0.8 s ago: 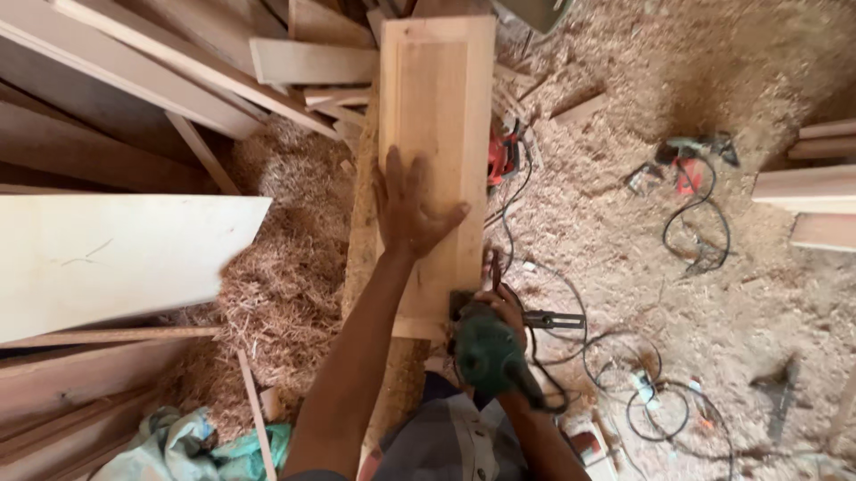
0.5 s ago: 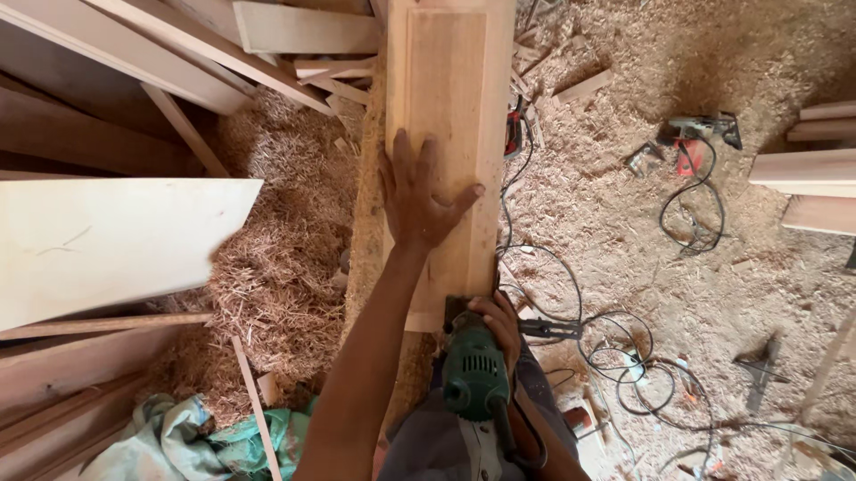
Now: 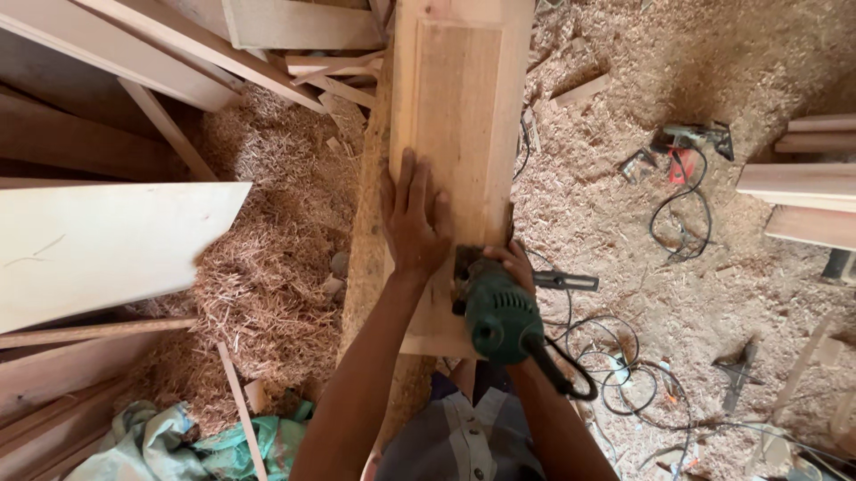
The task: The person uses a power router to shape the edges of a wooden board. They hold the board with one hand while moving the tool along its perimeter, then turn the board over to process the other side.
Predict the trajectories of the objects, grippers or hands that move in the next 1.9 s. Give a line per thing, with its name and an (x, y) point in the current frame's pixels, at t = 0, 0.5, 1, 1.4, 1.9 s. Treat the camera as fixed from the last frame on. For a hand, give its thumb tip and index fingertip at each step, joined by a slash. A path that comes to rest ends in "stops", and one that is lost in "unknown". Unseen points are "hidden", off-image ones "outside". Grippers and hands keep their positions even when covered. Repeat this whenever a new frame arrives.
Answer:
green power router: (500, 313) (524, 125) outside (590, 143) (673, 282)
left hand: (442, 194)/(424, 160) (452, 197)/(424, 159) (457, 201)/(425, 161) (481, 226)/(423, 166) (532, 263)/(518, 235)
right hand: (484, 282)/(507, 258) (471, 135)/(498, 102) (474, 13)/outside (583, 122)/(563, 110) (713, 256)/(689, 243)

